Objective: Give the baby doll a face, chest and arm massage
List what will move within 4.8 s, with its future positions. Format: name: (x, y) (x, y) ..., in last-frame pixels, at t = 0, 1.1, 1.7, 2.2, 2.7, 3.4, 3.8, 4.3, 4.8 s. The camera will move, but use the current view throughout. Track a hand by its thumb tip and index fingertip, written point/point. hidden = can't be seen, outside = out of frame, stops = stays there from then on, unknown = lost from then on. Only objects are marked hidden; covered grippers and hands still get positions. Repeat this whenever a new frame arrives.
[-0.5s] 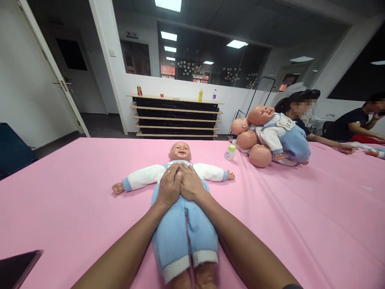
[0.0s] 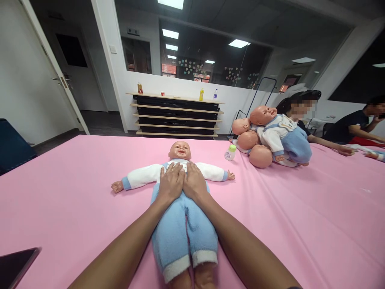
left hand: (183, 171)/(185, 166) (181, 170)/(181, 164) (177, 171)/(176, 178) (183, 170)/(185, 169) (176, 170)/(175, 176) (182, 171)/(183, 171) (176, 171)/(176, 175) (183, 172)/(186, 164) (177, 169)/(178, 167)
right hand: (185, 172)/(188, 163) (182, 173)/(180, 164) (187, 175)/(187, 177) (183, 173)/(178, 167) (190, 171)/(191, 172) (184, 173)/(180, 167) (190, 171)/(189, 172) (181, 175)/(177, 175) (189, 173)/(188, 169)

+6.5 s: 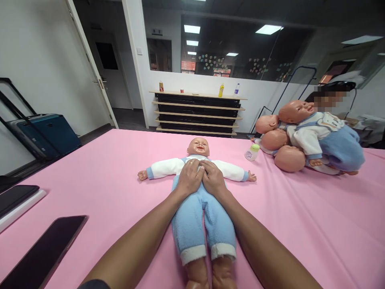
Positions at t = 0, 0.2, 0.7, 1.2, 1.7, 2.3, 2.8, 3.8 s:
left hand: (202, 167)/(203, 168) (199, 166)/(200, 167) (200, 168)/(199, 175) (197, 167)/(200, 167) (197, 167)/(196, 173) (198, 166)/(201, 165) (200, 168)/(199, 175) (199, 168)/(197, 174)
right hand: (203, 169)/(198, 164) (205, 168)/(202, 163) (201, 172)/(199, 174) (205, 169)/(203, 164) (207, 171)/(205, 171) (204, 169)/(201, 162) (202, 172)/(200, 174) (206, 169)/(206, 172)

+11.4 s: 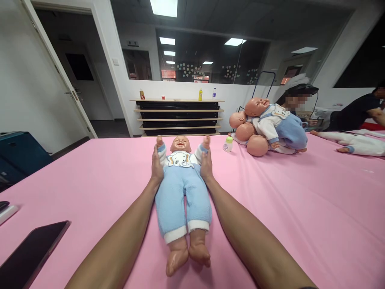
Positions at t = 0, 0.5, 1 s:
right hand: (204, 153)/(205, 147) (197, 155)/(200, 148) (217, 158)/(224, 157)

